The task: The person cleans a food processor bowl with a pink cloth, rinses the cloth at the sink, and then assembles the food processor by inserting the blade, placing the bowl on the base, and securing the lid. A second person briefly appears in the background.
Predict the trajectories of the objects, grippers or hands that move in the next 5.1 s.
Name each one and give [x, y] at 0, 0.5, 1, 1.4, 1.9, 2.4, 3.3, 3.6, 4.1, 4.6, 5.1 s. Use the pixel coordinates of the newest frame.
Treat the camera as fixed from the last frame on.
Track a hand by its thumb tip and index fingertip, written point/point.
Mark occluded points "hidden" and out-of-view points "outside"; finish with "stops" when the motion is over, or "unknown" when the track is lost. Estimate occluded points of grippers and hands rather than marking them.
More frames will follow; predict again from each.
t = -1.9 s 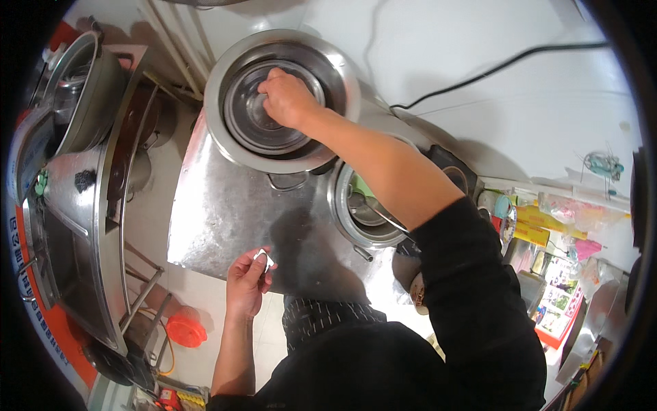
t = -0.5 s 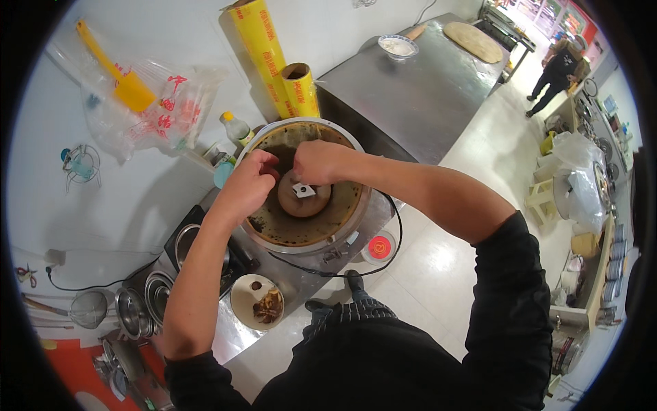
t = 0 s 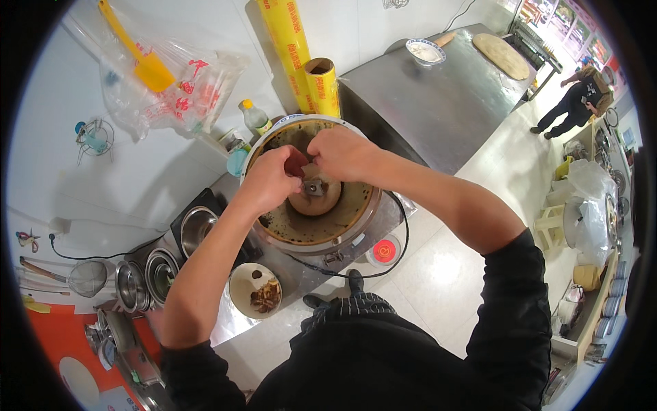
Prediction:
left hand: [297, 182]/[302, 167] [307, 186]/[308, 181] [303, 184]/[305, 182] [301, 181]/[304, 176] [206, 235]/[207, 229] [209, 317]/[212, 313] [221, 326]/[225, 325] [227, 325]/[231, 324] [230, 320]/[233, 317] [226, 306]/[229, 301] [223, 303]/[218, 293]
right hand: [318, 164]/[322, 163] [316, 154]/[324, 156] [318, 156]/[325, 158] [319, 160]/[317, 156] [309, 192]/[304, 186] [318, 186]/[313, 180] [329, 185]/[331, 181] [326, 180]/[336, 176] [317, 176]/[334, 178] [325, 182]/[339, 181] [331, 189]/[335, 182]

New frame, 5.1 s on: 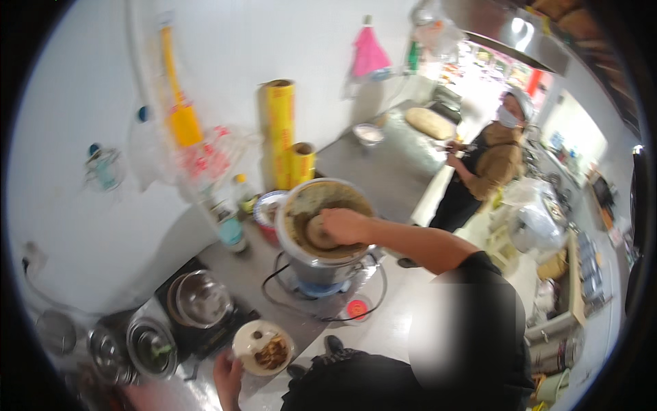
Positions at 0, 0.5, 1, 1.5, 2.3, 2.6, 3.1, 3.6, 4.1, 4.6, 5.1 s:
small dark metal socket wrench: [191, 374] [191, 374] [191, 374] [191, 374] [192, 380] [194, 385] [291, 268] [330, 227] [324, 232] hidden hidden
left hand: [237, 359]/[228, 351] [227, 297]/[186, 266] [275, 382]/[264, 370] [267, 378]/[257, 368] [195, 376]/[191, 375] [190, 379]/[193, 380] [297, 274]/[278, 260] [329, 250]/[316, 243] [327, 254]/[323, 248] [333, 249]/[327, 249] [353, 250]/[339, 255]
right hand: [331, 236]/[332, 232] [330, 219]/[337, 218] [325, 224]/[333, 220] [329, 221]/[334, 219] [344, 220]/[344, 219] [341, 222]/[343, 222] [336, 237]/[332, 232] [339, 218]/[335, 218] [332, 225]/[327, 224] [339, 227]/[338, 223] [333, 224]/[336, 221]

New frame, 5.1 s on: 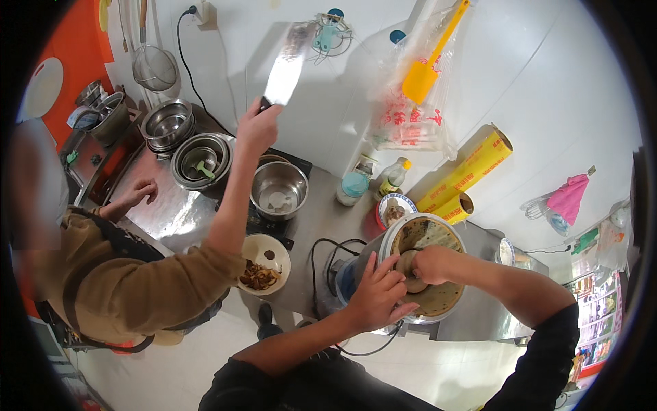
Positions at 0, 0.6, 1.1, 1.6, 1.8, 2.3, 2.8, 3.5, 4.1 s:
left hand: [411, 306]/[400, 295] [397, 134]/[378, 101] [441, 204]/[434, 188] [413, 277]/[410, 266] [412, 275]/[408, 266] [410, 205]/[403, 155] [374, 202]/[411, 231] [409, 289]/[405, 280] [411, 319]/[399, 303]
right hand: [422, 273]/[425, 273] [432, 282]/[433, 278] [431, 283]/[427, 276] [422, 283]/[427, 279] [424, 283]/[426, 279] [425, 281]/[429, 278] [419, 279]/[424, 276] [423, 281]/[425, 277] [426, 282]/[427, 282]

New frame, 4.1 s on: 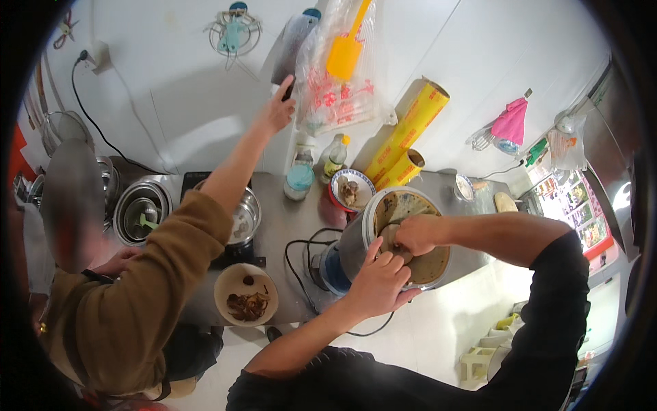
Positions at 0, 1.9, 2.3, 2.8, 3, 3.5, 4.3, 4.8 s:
small dark metal socket wrench: hidden hidden hidden hidden [430, 141] [140, 366] hidden hidden
left hand: [417, 290]/[399, 281] [409, 298]/[402, 271] [423, 318]/[417, 277] [425, 327]/[433, 277] [404, 324]/[410, 281] [143, 376]/[140, 368] unknown
right hand: [411, 248]/[410, 247] [421, 248]/[418, 246] [407, 245]/[410, 246] [409, 232]/[425, 235] [420, 152]/[431, 160] [145, 366]/[142, 358] unknown

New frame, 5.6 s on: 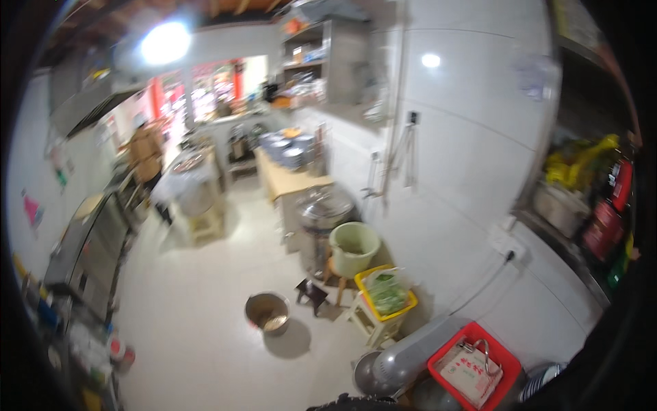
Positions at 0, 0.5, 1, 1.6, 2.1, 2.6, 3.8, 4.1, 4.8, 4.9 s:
left hand: [257, 409]/outside outside outside unknown
right hand: [589, 69]/[595, 70] [266, 381]/[269, 376] [209, 368]/[213, 364] [107, 364]/[108, 361] unknown

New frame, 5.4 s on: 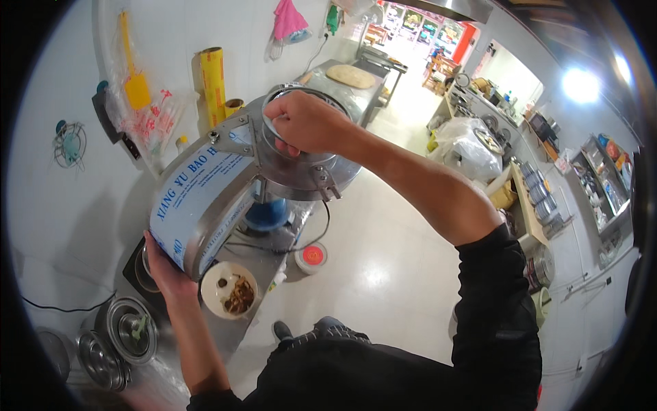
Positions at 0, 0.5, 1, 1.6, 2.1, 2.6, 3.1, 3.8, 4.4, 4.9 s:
steel grinder lid with handwheel and blue-printed spout: [257, 159] [255, 136] [240, 152] [241, 157] [235, 181] [244, 166] [249, 157] [254, 148] [258, 141] [257, 138]
left hand: [148, 231]/[164, 214] [149, 210]/[160, 200] [155, 235]/[164, 222] [173, 250]/[179, 237] [202, 276]/[204, 271] [287, 210]/[276, 213] [299, 204]/[292, 205] [290, 188]/[283, 187] [290, 182]/[286, 186] [284, 168]/[275, 182]
right hand: [286, 126]/[269, 131] [258, 113]/[245, 116] [240, 129]/[240, 135] [237, 139]/[236, 143] [245, 91]/[239, 97] [241, 136]/[233, 143] [229, 141]/[225, 145] [215, 120]/[218, 114] [216, 116]/[217, 110] [220, 113]/[205, 113]

